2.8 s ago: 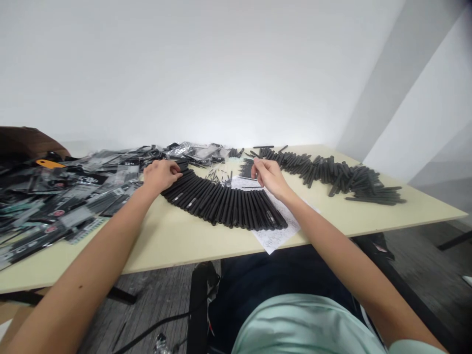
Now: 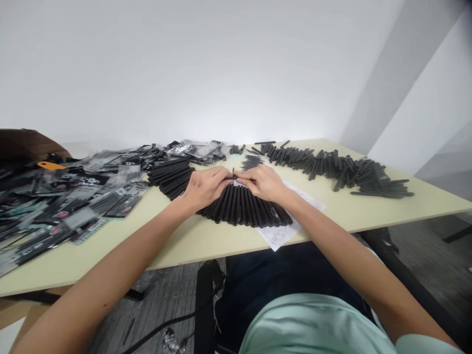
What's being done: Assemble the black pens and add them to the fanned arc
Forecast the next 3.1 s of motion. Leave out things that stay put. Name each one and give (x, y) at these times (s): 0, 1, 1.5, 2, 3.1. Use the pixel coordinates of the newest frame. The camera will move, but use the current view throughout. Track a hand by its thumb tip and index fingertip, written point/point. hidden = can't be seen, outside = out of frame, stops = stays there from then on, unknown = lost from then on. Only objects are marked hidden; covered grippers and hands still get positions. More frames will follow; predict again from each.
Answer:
right hand: (239, 180)/(232, 177) (244, 181)/(246, 191) (245, 179)/(245, 185) (250, 169)/(255, 184) (247, 172)/(253, 190)

